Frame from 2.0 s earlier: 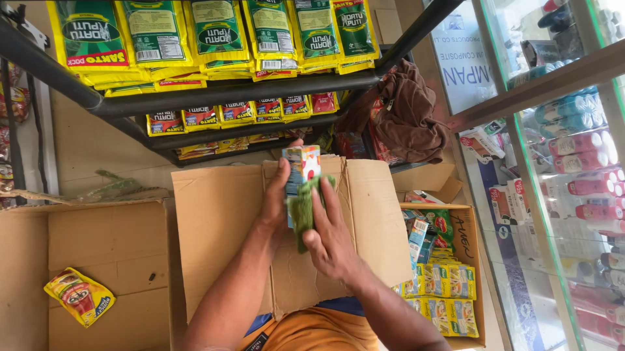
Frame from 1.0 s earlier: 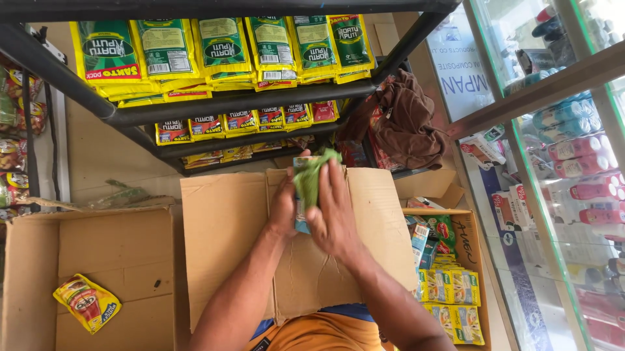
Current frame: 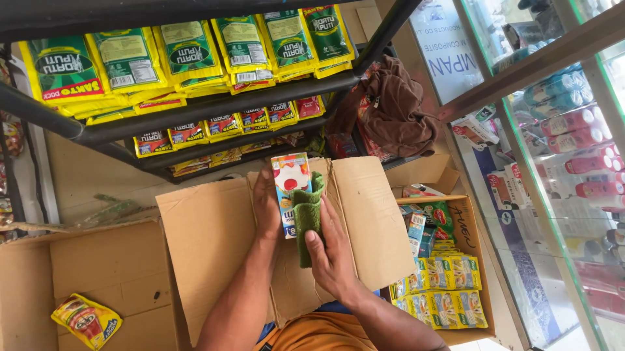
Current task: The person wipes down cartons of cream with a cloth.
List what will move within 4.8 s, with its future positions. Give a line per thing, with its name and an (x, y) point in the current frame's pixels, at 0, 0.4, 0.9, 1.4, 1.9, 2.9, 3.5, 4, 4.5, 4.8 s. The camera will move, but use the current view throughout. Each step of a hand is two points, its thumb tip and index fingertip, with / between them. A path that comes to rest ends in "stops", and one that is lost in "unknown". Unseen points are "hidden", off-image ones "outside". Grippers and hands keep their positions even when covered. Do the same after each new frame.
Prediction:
blue Nestle cream carton: (291, 193) (299, 182) (294, 182) (294, 190) (300, 183) (281, 186) (292, 178) (295, 182) (296, 191) (298, 185)
green cloth: (307, 214) (309, 196) (301, 212) (307, 175) (309, 210) (327, 165) (296, 211) (300, 206) (306, 158) (301, 222)
left hand: (265, 173)/(283, 165) (289, 175)/(286, 151) (277, 170)/(284, 152) (287, 174)/(292, 152) (288, 173)/(292, 151) (260, 168)/(287, 157) (265, 165)/(294, 161) (278, 171)/(294, 160) stops
right hand: (311, 231)/(321, 197) (312, 199)/(320, 170) (303, 228)/(317, 194) (308, 172)/(322, 142) (303, 223)/(325, 189) (339, 155)/(342, 133) (296, 223)/(292, 204) (304, 210)/(307, 200) (307, 161)/(312, 151) (301, 226)/(303, 215)

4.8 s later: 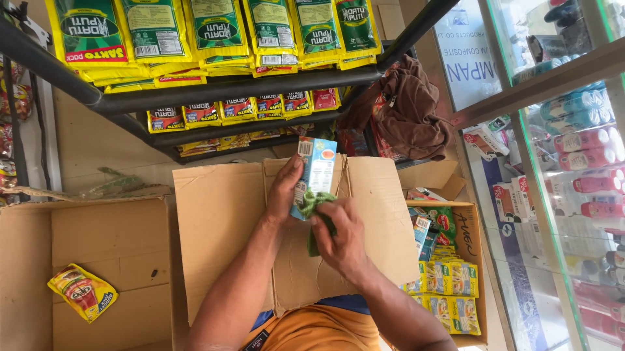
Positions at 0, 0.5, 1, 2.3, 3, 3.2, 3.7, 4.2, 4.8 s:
blue Nestle cream carton: (314, 176) (310, 177) (314, 183) (321, 192) (323, 191) (325, 194) (334, 193) (317, 188) (320, 189)
green cloth: (316, 213) (318, 197) (336, 160) (339, 192) (339, 189) (344, 147) (353, 171) (331, 194) (330, 217)
left hand: (299, 161)/(316, 152) (293, 161)/(310, 153) (297, 163)/(317, 157) (314, 171)/(330, 168) (315, 170)/(332, 171) (316, 172)/(333, 173) (318, 176)/(331, 156) (309, 164)/(317, 144) (307, 163)/(318, 144)
right hand: (315, 217)/(319, 206) (323, 195)/(328, 182) (333, 158)/(341, 147) (341, 189)/(346, 181) (339, 190)/(343, 184) (356, 143)/(358, 139) (358, 171)/(366, 156) (331, 190)/(337, 180) (329, 214)/(335, 204)

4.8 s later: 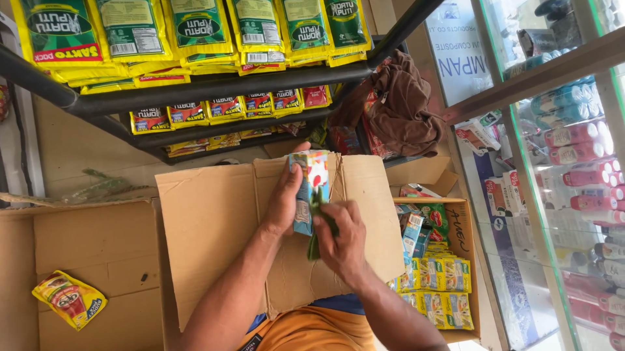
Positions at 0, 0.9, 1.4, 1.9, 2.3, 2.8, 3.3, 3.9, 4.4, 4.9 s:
blue Nestle cream carton: (310, 191) (323, 208) (331, 205) (332, 206) (335, 207) (303, 191) (306, 197) (307, 196) (303, 192) (304, 191)
green cloth: (319, 219) (340, 165) (355, 209) (357, 216) (356, 177) (322, 209) (329, 172) (325, 168) (316, 202) (323, 221)
left hand: (295, 165)/(307, 145) (326, 186)/(332, 161) (347, 228)/(342, 173) (351, 233)/(346, 179) (345, 233)/(344, 178) (277, 166)/(306, 163) (292, 172)/(307, 151) (291, 170)/(313, 161) (279, 167)/(306, 165) (288, 165)/(306, 163)
right hand: (319, 217)/(324, 207) (347, 164)/(354, 162) (361, 192)/(362, 186) (346, 208)/(353, 201) (350, 169)/(355, 168) (332, 202)/(334, 187) (334, 167)/(336, 157) (331, 167)/(335, 157) (318, 200)/(321, 180) (322, 234)/(324, 223)

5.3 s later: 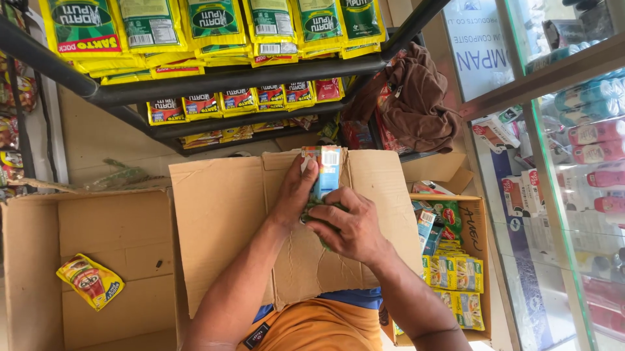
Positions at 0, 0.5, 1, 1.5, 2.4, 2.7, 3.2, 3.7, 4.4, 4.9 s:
blue Nestle cream carton: (323, 179) (324, 181) (318, 183) (323, 182) (319, 181) (321, 192) (307, 182) (315, 189) (321, 183) (320, 182)
green cloth: (314, 210) (321, 208) (325, 216) (325, 211) (322, 212) (333, 161) (319, 209) (332, 155) (339, 145) (336, 192)
left hand: (311, 161)/(324, 155) (316, 162)/(327, 155) (305, 156)/(322, 154) (314, 159)/(328, 151) (309, 156)/(321, 154) (317, 163)/(330, 159) (296, 159)/(318, 160) (312, 173)/(326, 150) (302, 165)/(322, 152) (314, 169)/(310, 135)
right hand: (308, 227)/(313, 213) (319, 215)/(320, 206) (323, 213)/(325, 206) (320, 203)/(325, 197) (321, 210)/(324, 203) (333, 157)/(336, 154) (319, 208)/(325, 202) (338, 145)/(345, 143) (347, 131)/(351, 129) (340, 184)/(344, 181)

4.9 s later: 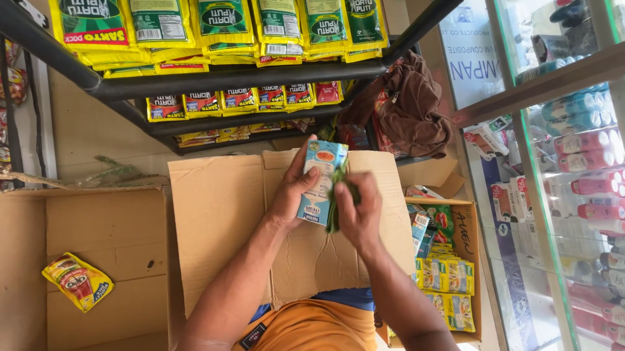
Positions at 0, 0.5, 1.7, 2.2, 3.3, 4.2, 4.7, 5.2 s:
green cloth: (338, 193) (330, 212) (334, 193) (336, 201) (327, 155) (347, 143) (341, 190) (331, 217)
left hand: (317, 170)/(312, 137) (312, 164)/(311, 137) (304, 160)/(307, 132) (317, 175)/(335, 158) (305, 165)/(323, 148) (307, 163)/(327, 155) (322, 179)/(333, 159) (306, 160)/(315, 142)
right hand: (342, 184)/(346, 182) (332, 202)/(337, 197) (339, 189)/(343, 185) (345, 189)/(348, 180) (331, 149)/(333, 142) (352, 138)/(357, 132) (344, 184)/(350, 175) (334, 207)/(338, 200)

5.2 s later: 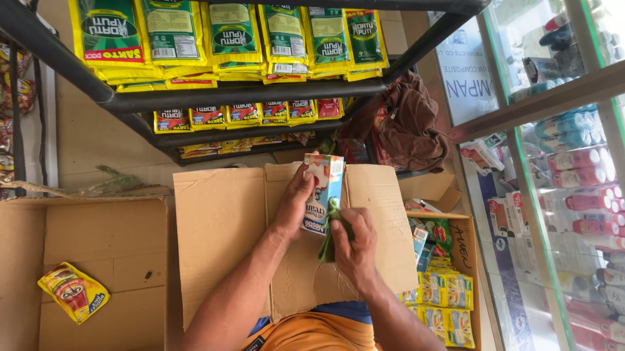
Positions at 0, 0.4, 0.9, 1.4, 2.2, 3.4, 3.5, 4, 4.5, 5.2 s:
blue Nestle cream carton: (321, 193) (324, 198) (327, 197) (333, 198) (334, 212) (289, 178) (287, 177) (285, 177) stops
green cloth: (332, 229) (348, 169) (386, 223) (352, 207) (357, 212) (319, 209) (303, 221) (317, 208) (304, 205) (308, 205)
left hand: (308, 173)/(317, 156) (323, 185)/(331, 168) (316, 195)/(331, 162) (345, 229)/(341, 172) (346, 238)/(350, 184) (274, 166)/(290, 157) (269, 162)/(290, 157) (270, 164)/(286, 158) (257, 160)/(286, 156) (260, 160)/(289, 158)
right hand: (336, 220)/(339, 213) (354, 166)/(357, 160) (409, 206)/(403, 196) (356, 209)/(356, 193) (344, 203)/(348, 194) (328, 199)/(334, 197) (302, 218)/(310, 213) (330, 195)/(334, 194) (300, 223)/(315, 202) (304, 203)/(313, 196)

